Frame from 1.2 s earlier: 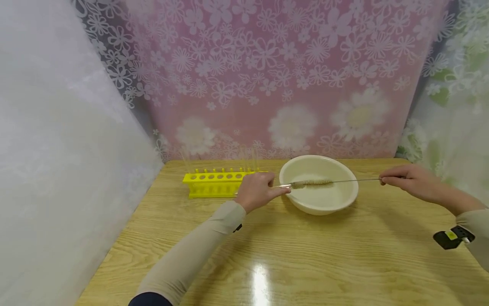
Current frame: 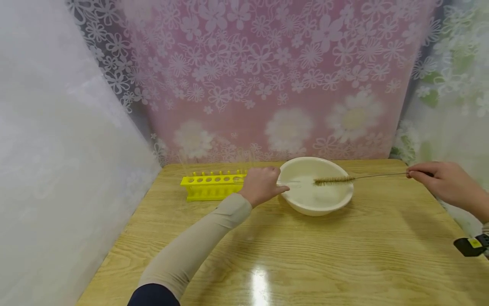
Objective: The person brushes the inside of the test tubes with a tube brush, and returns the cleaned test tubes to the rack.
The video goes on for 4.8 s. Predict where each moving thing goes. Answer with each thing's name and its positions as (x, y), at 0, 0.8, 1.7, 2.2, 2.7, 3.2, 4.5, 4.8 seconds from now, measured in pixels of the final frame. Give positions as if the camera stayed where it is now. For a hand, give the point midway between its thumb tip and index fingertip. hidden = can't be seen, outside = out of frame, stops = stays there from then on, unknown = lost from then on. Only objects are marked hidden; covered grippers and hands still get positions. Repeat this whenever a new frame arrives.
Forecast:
wire tube brush with tan bristles: (364, 177) (361, 181) (358, 182) (351, 183) (349, 183) (346, 186) stops
clear glass test tube: (267, 180) (274, 179) (272, 181) (268, 170) (238, 158) (223, 149) (228, 159) (228, 158)
left hand: (287, 184) (290, 186) (290, 184) (281, 172) (255, 155) (236, 148) (242, 165) (243, 168)
right hand: (410, 171) (405, 171) (401, 173) (394, 174) (392, 175) (387, 177) (385, 175) (384, 175)

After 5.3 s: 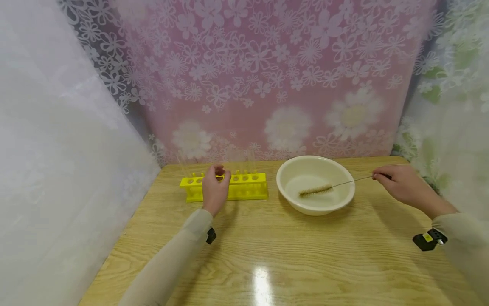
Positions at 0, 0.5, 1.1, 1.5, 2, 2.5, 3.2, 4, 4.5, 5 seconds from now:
wire tube brush with tan bristles: (340, 184) (338, 185) (338, 187) (339, 187) (340, 186) (340, 182) (343, 181) (346, 175) (348, 173) (348, 171)
clear glass test tube: (183, 163) (183, 163) (183, 163) (182, 162) (182, 162) (181, 157) (193, 152) (253, 181) (265, 182) (268, 186)
left hand: (233, 169) (218, 176) (188, 170) (190, 166) (192, 166) (191, 161) (204, 150) (262, 180) (275, 186) (282, 187)
right hand: (376, 175) (373, 176) (375, 178) (375, 178) (378, 176) (380, 173) (384, 173) (390, 169) (393, 166) (393, 164)

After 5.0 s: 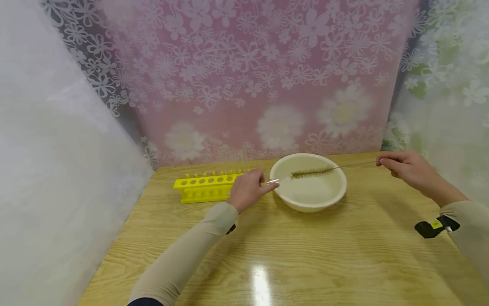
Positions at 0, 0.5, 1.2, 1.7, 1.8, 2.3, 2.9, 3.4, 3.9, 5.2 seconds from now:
wire tube brush with tan bristles: (338, 167) (336, 171) (295, 184) (286, 186) (285, 187) (284, 190) stops
clear glass test tube: (261, 185) (262, 185) (275, 188) stops
left hand: (275, 186) (276, 187) (291, 191) (291, 190) (290, 191) (289, 194) stops
right hand: (381, 159) (378, 164) (334, 175) (321, 182) (323, 183) (325, 187) (324, 190) (325, 195) (323, 191) (322, 191)

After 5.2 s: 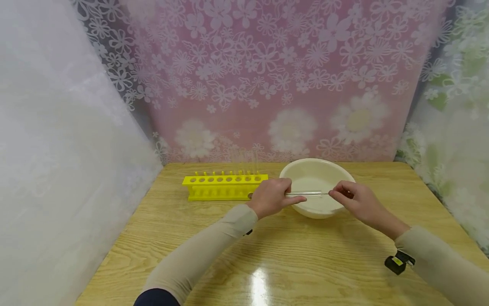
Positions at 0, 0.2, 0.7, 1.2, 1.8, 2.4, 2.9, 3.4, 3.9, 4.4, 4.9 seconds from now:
right hand: (334, 198) (335, 200) (340, 204) (333, 197) (337, 205) (332, 202) (335, 207) (334, 204) (336, 204) (335, 203) (335, 208)

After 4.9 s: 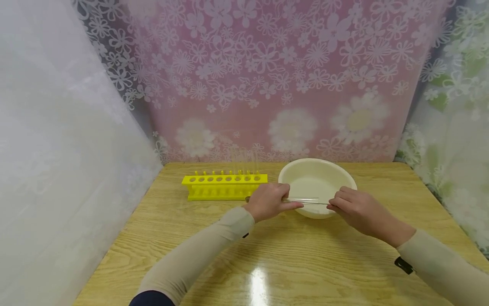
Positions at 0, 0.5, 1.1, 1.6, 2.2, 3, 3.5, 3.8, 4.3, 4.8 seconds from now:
wire tube brush with tan bristles: (292, 201) (293, 200) (293, 200) (292, 200) (294, 201) (306, 200) (326, 196) (335, 194) (330, 194) (300, 198)
left hand: (296, 204) (299, 204) (297, 203) (297, 204) (299, 205) (304, 204) (293, 201) (289, 200) (287, 200) (294, 201)
right hand: (334, 208) (335, 205) (334, 208) (331, 209) (340, 203) (356, 205) (377, 199) (389, 198) (382, 194) (347, 201)

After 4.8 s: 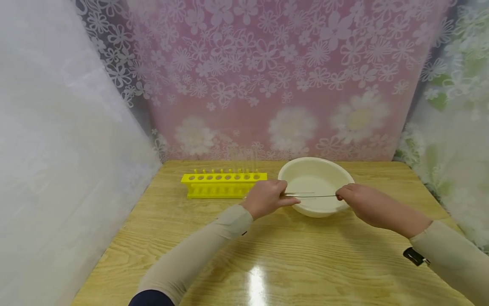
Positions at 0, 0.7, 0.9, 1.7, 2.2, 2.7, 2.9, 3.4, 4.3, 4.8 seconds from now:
wire tube brush with tan bristles: (300, 196) (291, 197) (317, 192) (318, 192) (288, 195) (289, 194) (291, 194) (298, 195) (331, 188) (315, 192)
clear glass test tube: (280, 195) (281, 196) (266, 194) (274, 194) (279, 194) (280, 194) (283, 193) (288, 195) (272, 192) (274, 193)
left hand: (294, 200) (292, 199) (282, 196) (286, 198) (293, 198) (293, 198) (295, 198) (301, 200) (285, 195) (287, 197)
right hand: (347, 200) (337, 198) (359, 190) (362, 188) (326, 192) (330, 195) (334, 195) (342, 196) (377, 184) (358, 189)

